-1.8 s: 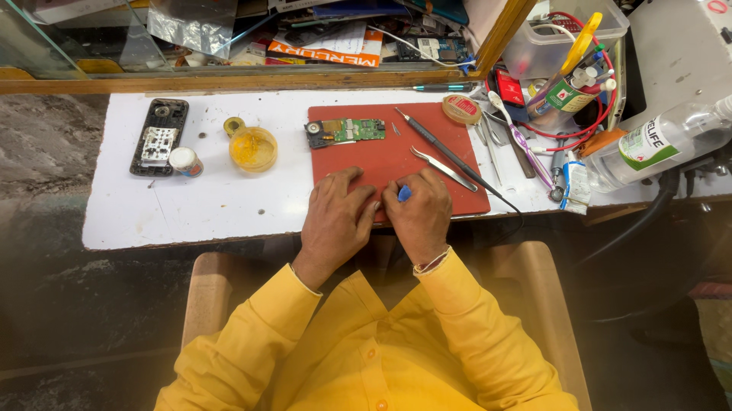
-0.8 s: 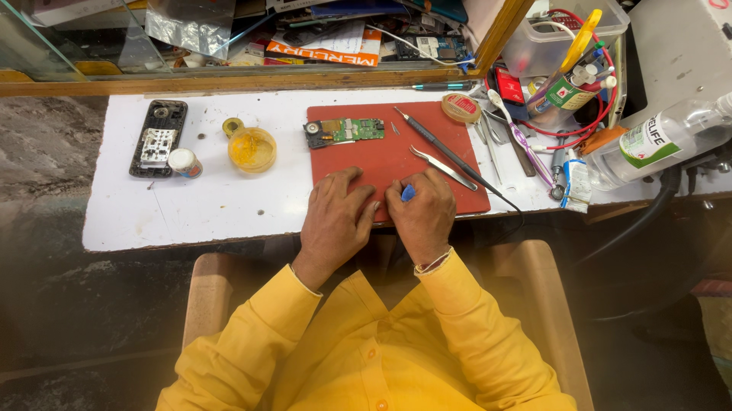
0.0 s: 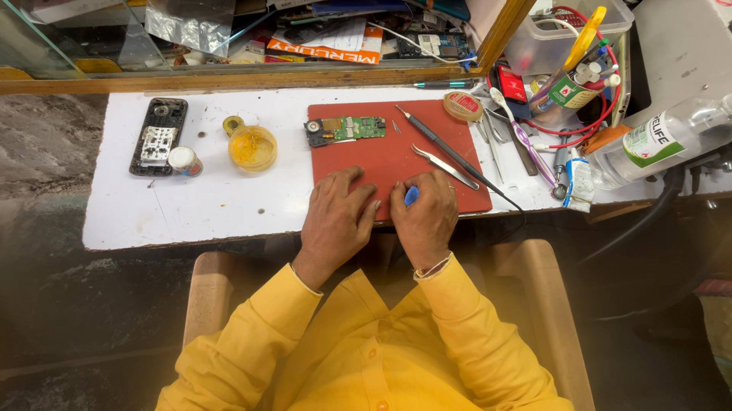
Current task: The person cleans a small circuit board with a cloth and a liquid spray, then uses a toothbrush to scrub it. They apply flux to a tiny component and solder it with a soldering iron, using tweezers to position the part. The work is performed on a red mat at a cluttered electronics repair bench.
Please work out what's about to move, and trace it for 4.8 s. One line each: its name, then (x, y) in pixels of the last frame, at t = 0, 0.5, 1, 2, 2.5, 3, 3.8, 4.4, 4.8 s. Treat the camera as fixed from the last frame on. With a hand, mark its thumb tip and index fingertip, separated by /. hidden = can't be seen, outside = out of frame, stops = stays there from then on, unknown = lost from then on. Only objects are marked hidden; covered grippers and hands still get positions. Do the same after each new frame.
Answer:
blue cloth: (412, 195) (424, 211) (417, 215) (522, 139) (520, 145) stops
round tub of yellow flux: (253, 150) (253, 150) (253, 150) (253, 150) (253, 150) (255, 149) (249, 145) (341, 173) (366, 192)
curved metal tweezers: (446, 168) (446, 168) (446, 168) (446, 168) (446, 168) (440, 164) (476, 181) (444, 204) (409, 201)
left hand: (375, 204)/(371, 189) (376, 206)/(374, 189) (377, 208)/(374, 192) (376, 206)/(374, 195) (303, 183)/(266, 160) (282, 165)/(207, 126) (276, 161)/(215, 122) (348, 198)/(320, 146) (365, 220)/(361, 166)
right hand: (399, 183)/(410, 189) (412, 199)/(405, 185) (406, 202)/(400, 187) (519, 162)/(531, 141) (508, 221)/(509, 210) (448, 186)/(453, 171) (472, 188)/(478, 179) (446, 217)/(450, 195) (418, 211)/(421, 201)

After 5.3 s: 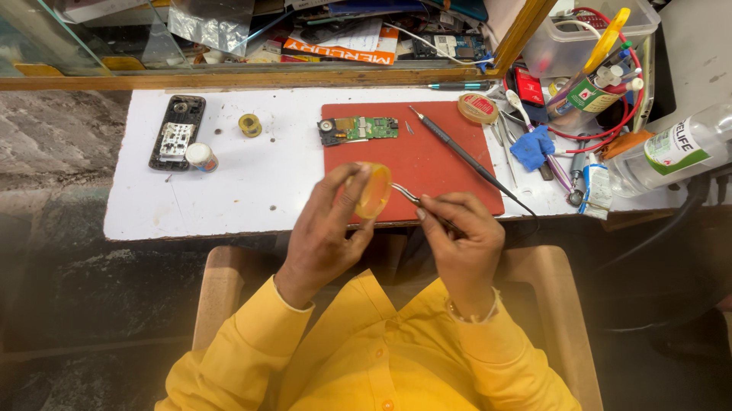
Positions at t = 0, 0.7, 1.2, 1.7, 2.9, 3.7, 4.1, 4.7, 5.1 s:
round tub of yellow flux: (372, 191) (281, 149) stops
curved metal tweezers: (416, 201) (434, 202) (430, 201) (430, 200) (430, 200) (431, 201) (433, 200) stops
left hand: (369, 215)/(362, 163) (302, 169)/(260, 133) (390, 185)/(381, 182) (396, 186)/(382, 187) stops
right hand: (422, 213)/(425, 198) (438, 207)/(441, 195) (435, 207)/(435, 196) (435, 205)/(434, 196) (434, 204)/(434, 196) (437, 205)/(436, 197) stops

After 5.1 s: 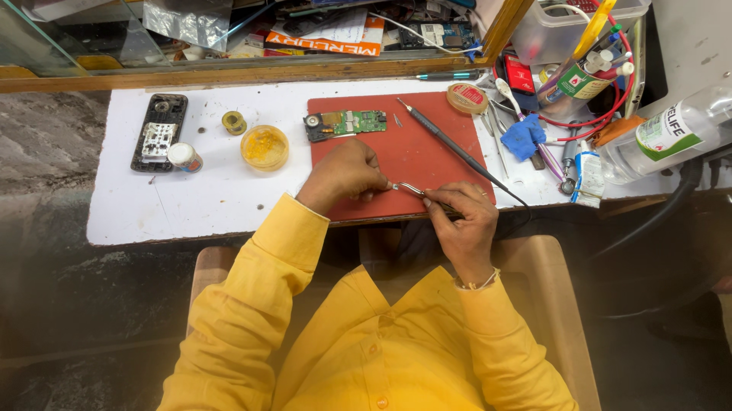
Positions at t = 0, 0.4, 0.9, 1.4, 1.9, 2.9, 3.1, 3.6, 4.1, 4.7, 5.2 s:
curved metal tweezers: (426, 196) (422, 197) (422, 195) (425, 197) (439, 182) (425, 215) stops
right hand: (428, 199)/(428, 192) (426, 200)/(426, 193) (429, 200)/(429, 194) (429, 199)/(428, 193) (449, 193)/(447, 180) (422, 217)/(423, 201) (421, 216)/(421, 201) (420, 217)/(416, 203) stops

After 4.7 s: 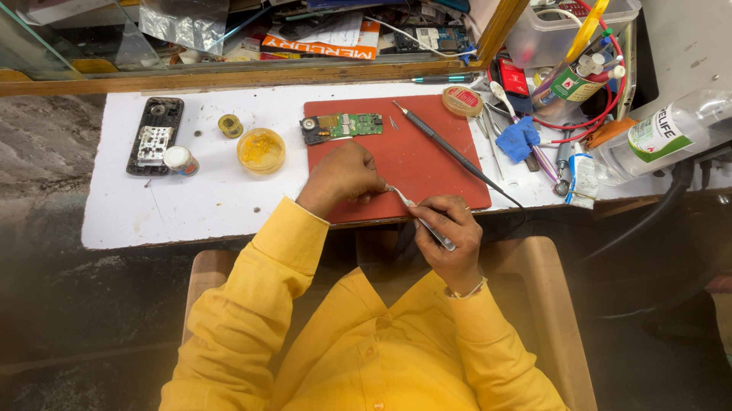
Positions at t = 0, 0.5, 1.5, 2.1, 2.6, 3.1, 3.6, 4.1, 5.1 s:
right hand: (419, 220)/(412, 205) (418, 218)/(412, 203) (423, 220)/(416, 206) (425, 219)/(419, 206) (424, 220)/(418, 212) (424, 225)/(415, 214) (427, 213)/(430, 203) (425, 213)/(428, 208) (423, 218)/(418, 213)

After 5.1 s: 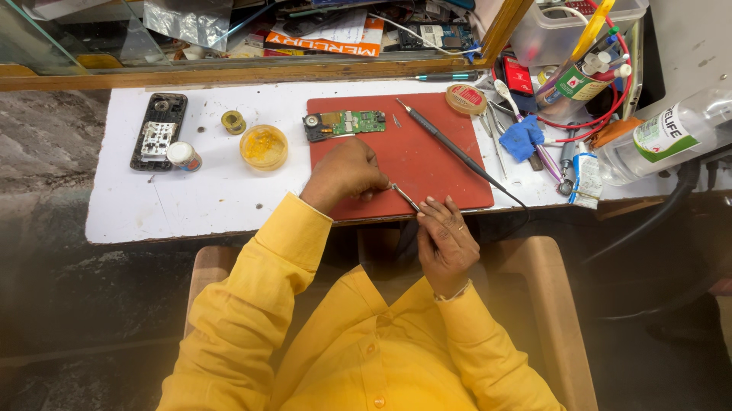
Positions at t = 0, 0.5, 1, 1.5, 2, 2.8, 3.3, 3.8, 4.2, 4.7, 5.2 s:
curved metal tweezers: (414, 205) (425, 204) (434, 201) (425, 208) (425, 205) (420, 201) (474, 126) (461, 116) (453, 125) stops
soldering iron: (448, 144) (448, 144) (448, 144) (448, 144) (448, 144) (448, 144) (448, 144) (448, 144) (448, 144) (448, 147) (479, 169)
left hand: (384, 184)/(370, 186) (384, 185)/(368, 185) (385, 183)/(370, 184) (386, 183)/(372, 185) (384, 184)/(369, 185) (384, 185)/(368, 185) (382, 180)/(369, 182) (384, 182)/(367, 180) (383, 183)/(366, 182) (384, 182)/(367, 183) (408, 198)/(395, 200)
right hand: (426, 217)/(421, 211) (431, 211)/(433, 201) (447, 212)/(442, 197) (428, 214)/(429, 199) (429, 207)/(427, 196) (425, 203)/(425, 193) (482, 138)/(476, 119) (468, 124)/(459, 105) (464, 144)/(468, 134) (458, 163)/(464, 156) (488, 211)/(492, 200)

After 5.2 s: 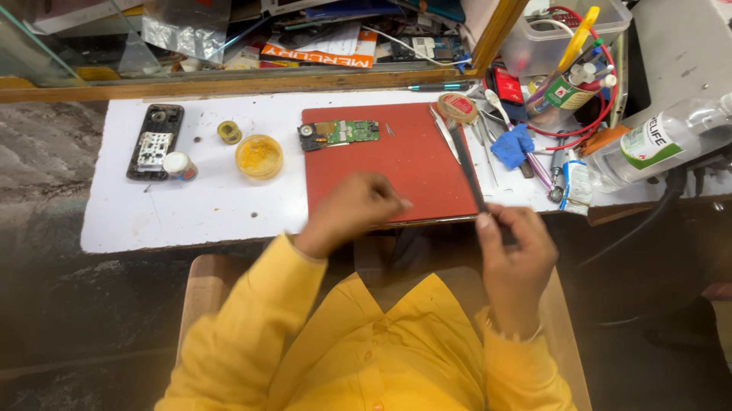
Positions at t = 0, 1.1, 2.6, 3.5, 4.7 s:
soldering iron: (471, 177) (558, 227) (469, 196) (420, 180) (472, 208)
left hand: (404, 205)/(390, 207) (392, 138)/(386, 135) (375, 192)/(369, 193) (382, 202)/(373, 202) (378, 196)/(371, 202)
right hand: (482, 217)/(486, 207) (603, 315)/(575, 243) (460, 220)/(463, 200) (391, 201)/(403, 194) (459, 208)/(456, 195)

